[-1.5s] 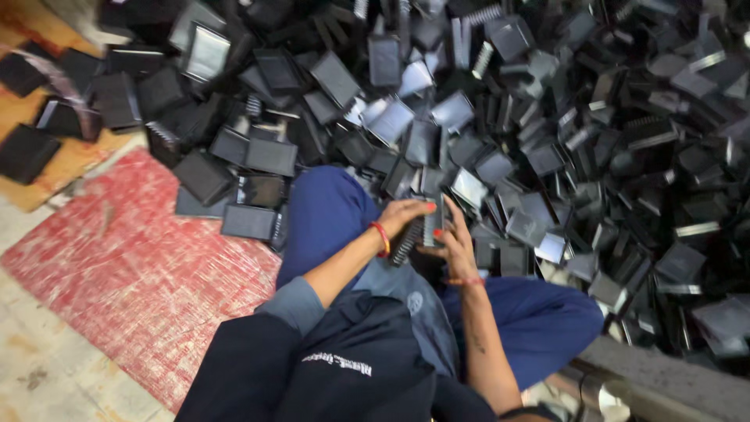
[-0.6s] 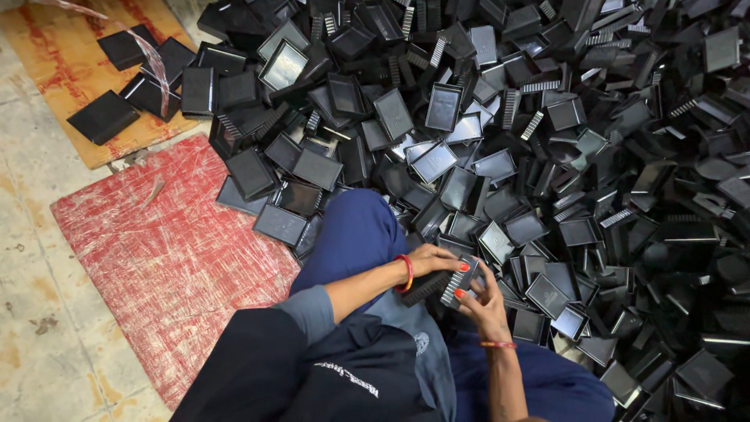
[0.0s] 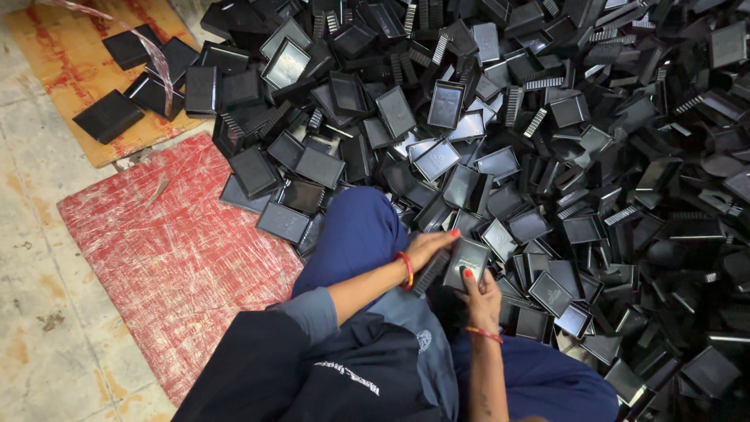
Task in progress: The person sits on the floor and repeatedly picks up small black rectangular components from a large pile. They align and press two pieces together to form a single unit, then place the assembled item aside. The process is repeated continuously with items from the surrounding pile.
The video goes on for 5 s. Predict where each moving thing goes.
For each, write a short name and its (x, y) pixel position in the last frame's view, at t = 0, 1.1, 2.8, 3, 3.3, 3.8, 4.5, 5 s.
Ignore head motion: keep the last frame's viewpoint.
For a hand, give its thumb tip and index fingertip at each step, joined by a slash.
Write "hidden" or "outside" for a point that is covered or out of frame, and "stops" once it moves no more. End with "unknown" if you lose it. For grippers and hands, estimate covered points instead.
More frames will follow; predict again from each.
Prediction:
black plastic case with ribbed edge: (466, 265) (444, 283) hidden hidden hidden hidden hidden hidden
black plastic case base: hidden hidden hidden hidden hidden (454, 238) (444, 244) (465, 250)
black plastic case lid: hidden hidden hidden hidden hidden (513, 223) (462, 238) hidden
left hand: (454, 232)/(460, 245) (457, 251)/(454, 256) (449, 233)/(453, 212) (456, 257)/(458, 225) (453, 270)/(460, 239) (461, 218)/(469, 210) (449, 214)/(459, 215) (472, 261)/(475, 241)
right hand: (467, 273)/(467, 266) (419, 291)/(450, 277) unknown

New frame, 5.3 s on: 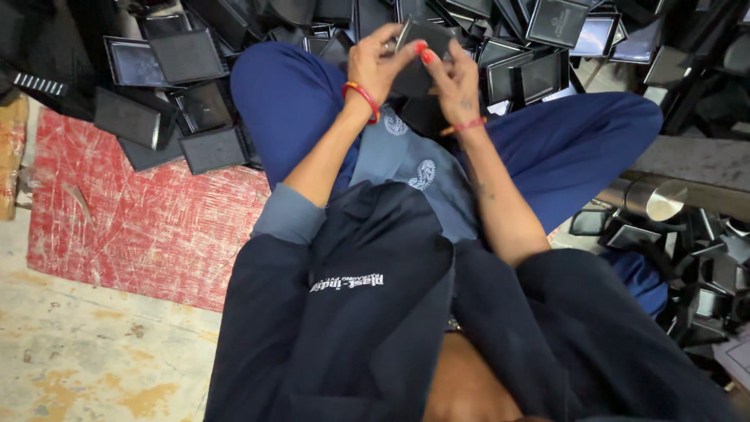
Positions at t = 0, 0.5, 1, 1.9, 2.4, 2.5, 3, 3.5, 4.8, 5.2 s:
black plastic case base: (416, 59) (341, 25) (423, 114) (413, 145) (386, 128) (382, 127) (379, 135) (390, 150) (384, 138) (389, 144)
black rectangular plastic shell: hidden hidden hidden (485, 74) (430, 81) (431, 87) (431, 99) (447, 128) (437, 128) (436, 130)
left hand: (421, 42)/(411, 24) outside (454, 76)/(444, 67) (447, 115)/(446, 106) (420, 79)/(412, 60) (419, 78)/(415, 69) (418, 91)/(426, 91) (444, 115)/(443, 115) (428, 111)/(436, 117) (430, 114)/(440, 117)

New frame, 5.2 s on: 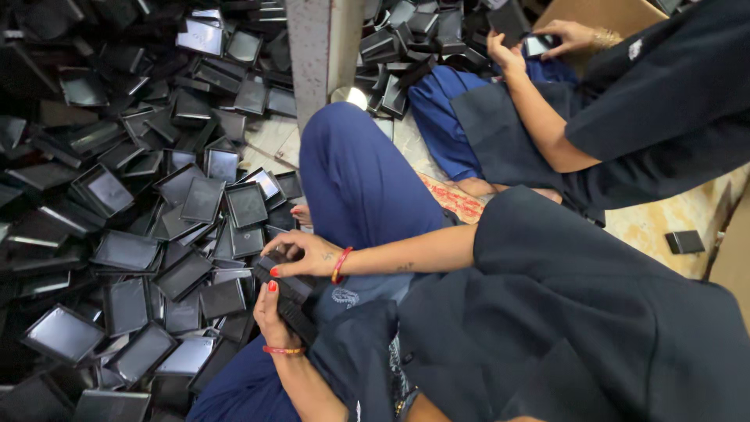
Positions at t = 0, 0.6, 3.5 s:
left hand: (270, 285)/(277, 271) (261, 291)/(270, 278) (256, 264)/(168, 270)
right hand: (276, 275)/(265, 256) (260, 287)/(247, 264) (154, 171)/(137, 169)

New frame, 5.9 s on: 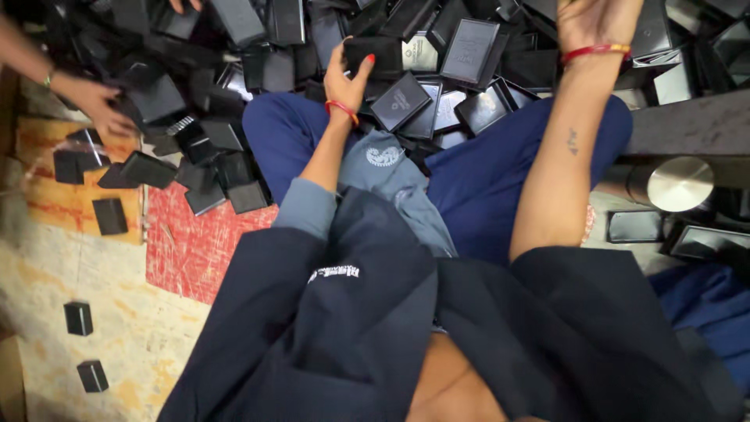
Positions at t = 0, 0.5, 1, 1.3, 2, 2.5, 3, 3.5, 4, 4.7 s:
black ribbed case half: (375, 56) (382, 62) (389, 68) (381, 87) hidden hidden hidden hidden hidden hidden
black ribbed case base: hidden hidden hidden hidden (440, 39) (396, 19) (397, 33) (423, 77) (378, 101) (390, 91)
glossy black case lid: hidden hidden hidden hidden outside (414, 21) (409, 25) hidden hidden hidden
glossy black ribbed case: hidden hidden hidden hidden hidden hidden hidden hidden (487, 34) (403, 61)
left hand: (377, 51)/(352, 24) (376, 62)/(355, 16) (398, 92)/(376, 61) (405, 103)/(372, 42) (463, 38)/outside (395, 35)/(389, 2) (402, 51)/(385, 17) (423, 105)/(412, 69) (364, 72)/(385, 78) (368, 46)/(386, 49)

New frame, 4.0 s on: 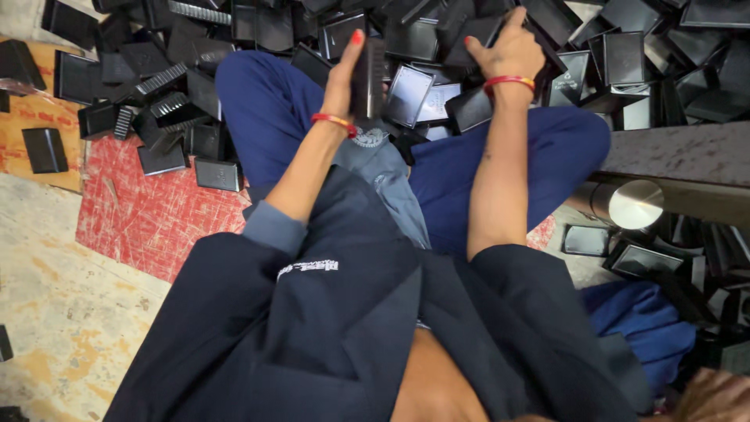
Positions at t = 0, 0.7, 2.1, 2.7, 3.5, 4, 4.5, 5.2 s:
black ribbed case base: (369, 80) (383, 72) (375, 112) (363, 102) hidden hidden hidden hidden
glossy black ribbed case: (483, 35) (403, 42) (402, 48) (387, 47) (362, 50) hidden hidden hidden
left hand: (360, 46)/(379, 58) (369, 20)/(385, 28) (386, 60)/(398, 55) (362, 35)/(369, 16) (375, 38)/(360, 28) unknown
right hand: (476, 30)/(525, 9) (397, 42)/(420, 29) (415, 21)/(411, 5) (402, 27)/(393, 21) (360, 96)/(376, 55) (354, 102)/(344, 70) (398, 56)/(400, 25) (404, 78)/(414, 54)

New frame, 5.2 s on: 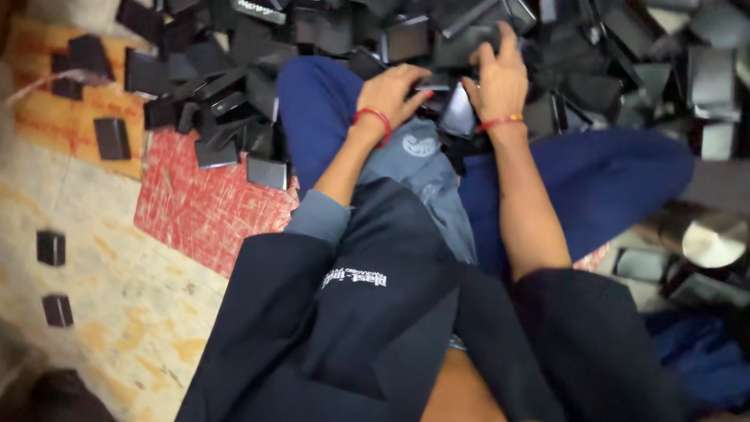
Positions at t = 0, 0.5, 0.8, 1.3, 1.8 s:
black plastic case half: hidden hidden hidden outside (469, 30)
left hand: (429, 92)/(426, 70) (455, 46)/(455, 4) (460, 42)/(459, 20) outside (475, 39)/(452, 14)
right hand: (463, 85)/(478, 62) (456, 79)/(475, 43) (451, 82)/(470, 45) (470, 80)/(494, 55) (465, 51)/outside

